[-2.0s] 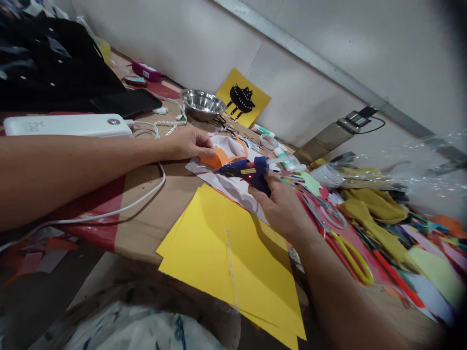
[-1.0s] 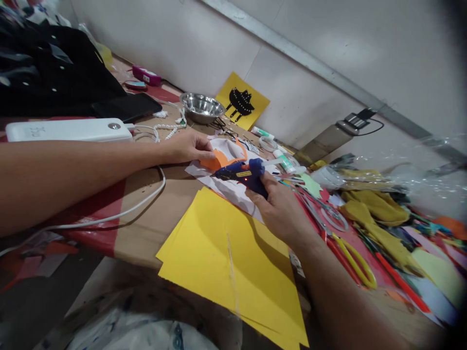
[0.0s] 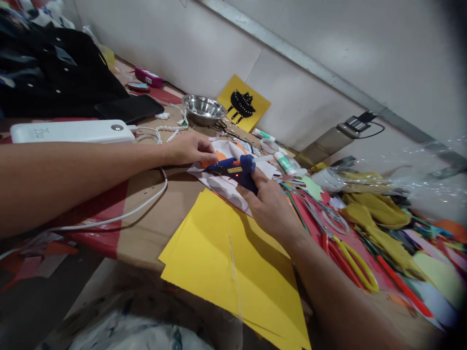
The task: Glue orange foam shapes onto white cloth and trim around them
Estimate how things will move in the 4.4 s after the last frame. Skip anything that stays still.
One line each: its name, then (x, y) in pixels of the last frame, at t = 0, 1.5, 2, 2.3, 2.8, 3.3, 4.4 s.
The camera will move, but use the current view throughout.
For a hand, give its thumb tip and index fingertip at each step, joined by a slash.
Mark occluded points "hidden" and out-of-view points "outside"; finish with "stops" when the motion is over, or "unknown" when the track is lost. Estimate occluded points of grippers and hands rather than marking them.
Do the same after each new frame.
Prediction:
blue hot glue gun: (238, 169) (243, 171) (252, 172) (274, 168) (284, 164) (290, 163) (294, 163)
orange foam shape with prongs: (214, 159) (215, 161) (216, 162) (220, 165) (219, 166) (223, 164) (217, 166)
left hand: (217, 161)/(212, 163) (218, 161)/(211, 164) (218, 162)/(212, 164) (215, 169)/(209, 171) (218, 168)/(217, 174) (216, 182)/(220, 185) (209, 167)/(206, 177)
right hand: (239, 185)/(235, 174) (243, 187)/(240, 178) (249, 189)/(250, 185) (267, 185)/(266, 182) (279, 175)/(277, 172) (282, 173)/(285, 171) (283, 174)/(289, 174)

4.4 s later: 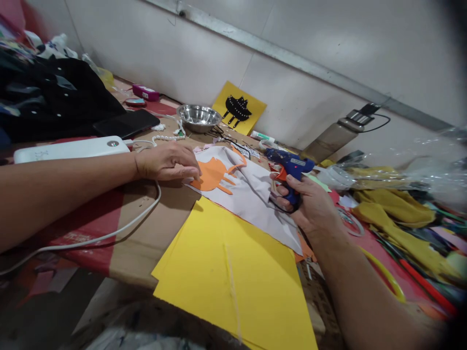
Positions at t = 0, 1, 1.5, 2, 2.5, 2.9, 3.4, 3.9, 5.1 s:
blue hot glue gun: (290, 165) (290, 166) (289, 166) (294, 162) (345, 145) (311, 140) (295, 151) (295, 152) (256, 174)
orange foam shape with prongs: (210, 174) (214, 173) (216, 172) (212, 174) (213, 168) (213, 170) (209, 170) (217, 160) (219, 158)
white cloth: (247, 191) (247, 191) (247, 191) (247, 189) (246, 180) (245, 180) (243, 182) (239, 187) (239, 187)
left hand: (200, 176)/(201, 185) (200, 196)/(212, 197) (207, 191)/(221, 186) (215, 169)/(222, 161) (217, 174)/(220, 157) (219, 175)/(224, 161) (215, 177)/(220, 161) (226, 184)/(223, 184) (221, 169)/(216, 171)
right hand: (280, 177)/(287, 176) (280, 176)/(281, 176) (280, 175)/(279, 173) (286, 173)/(285, 172) (325, 155)/(332, 156) (298, 151)/(300, 150) (284, 163)/(287, 163) (284, 166)/(284, 160) (254, 186)/(252, 182)

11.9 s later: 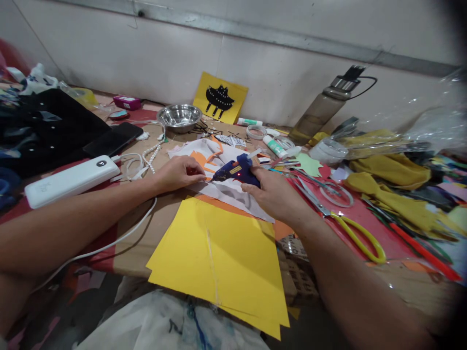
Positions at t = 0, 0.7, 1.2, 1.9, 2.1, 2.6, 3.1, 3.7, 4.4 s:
blue hot glue gun: (239, 169) (236, 170) (236, 170) (236, 170) (237, 170) (236, 172) (242, 171) (257, 162) (261, 157)
left hand: (204, 178)/(204, 178) (205, 178)/(205, 180) (205, 181)/(208, 181) (206, 183)/(209, 183) (206, 183)/(209, 182) (208, 187)/(209, 185) (207, 187)/(209, 185) (200, 176)/(200, 174) (200, 193)/(211, 187)
right hand: (242, 182)/(242, 171) (240, 183)/(240, 173) (241, 183)/(241, 173) (241, 183)/(241, 173) (241, 183)/(242, 175) (244, 184)/(241, 176) (249, 184)/(248, 174) (255, 177)/(255, 172) (258, 172)/(256, 164)

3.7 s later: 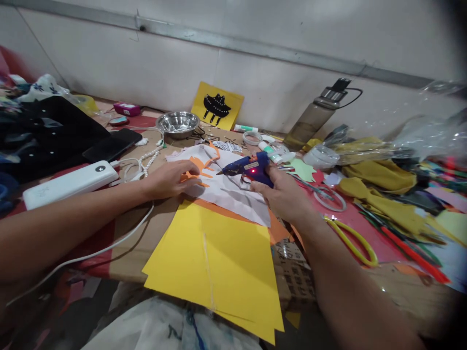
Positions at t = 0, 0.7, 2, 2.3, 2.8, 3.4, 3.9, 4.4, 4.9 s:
orange foam shape with prongs: (194, 168) (191, 167) (185, 175) stops
left hand: (197, 181)/(197, 179) (197, 198)/(208, 192) (167, 140)/(187, 146) (172, 139)/(198, 153) (186, 181)/(190, 182) stops
right hand: (251, 182)/(250, 177) (253, 178)/(251, 169) (259, 151)/(263, 153) (190, 131)/(193, 123) (198, 188)/(192, 188) (194, 190)/(188, 185) (207, 182)/(202, 171) (205, 189)/(198, 180) (213, 183)/(209, 180)

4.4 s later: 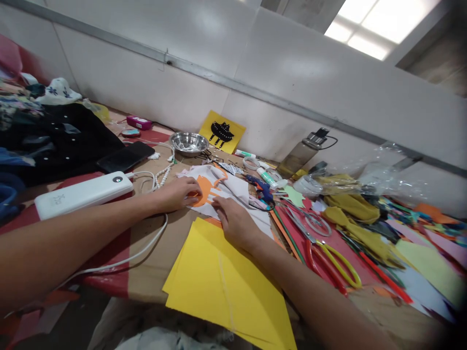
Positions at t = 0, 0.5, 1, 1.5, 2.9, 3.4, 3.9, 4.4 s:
orange foam shape with prongs: (202, 190) (202, 190) (199, 193) (198, 194) (203, 183) (207, 185) (193, 197) (192, 195)
white cloth: (233, 193) (233, 193) (233, 193) (233, 193) (235, 198) (234, 193) (216, 197) (217, 195)
stack of yellow sheets: (225, 283) (225, 283) (225, 283) (227, 280) (235, 276) (217, 233) (224, 242) (224, 242)
thin orange foam strip: (225, 175) (225, 175) (225, 175) (225, 175) (225, 175) (224, 172) (223, 169) (228, 156)
left hand: (198, 199)/(201, 199) (198, 199)/(201, 199) (197, 193)/(198, 196) (205, 189)/(207, 178) (212, 187)/(208, 188) (216, 193)/(207, 196) (196, 167)/(187, 172) (197, 173)/(190, 173)
right hand: (219, 207)/(212, 198) (228, 202)/(224, 199) (239, 240)/(226, 235) outside (268, 342)/(226, 287) (205, 256)/(208, 224) (224, 174)/(227, 170) (235, 163)/(231, 164)

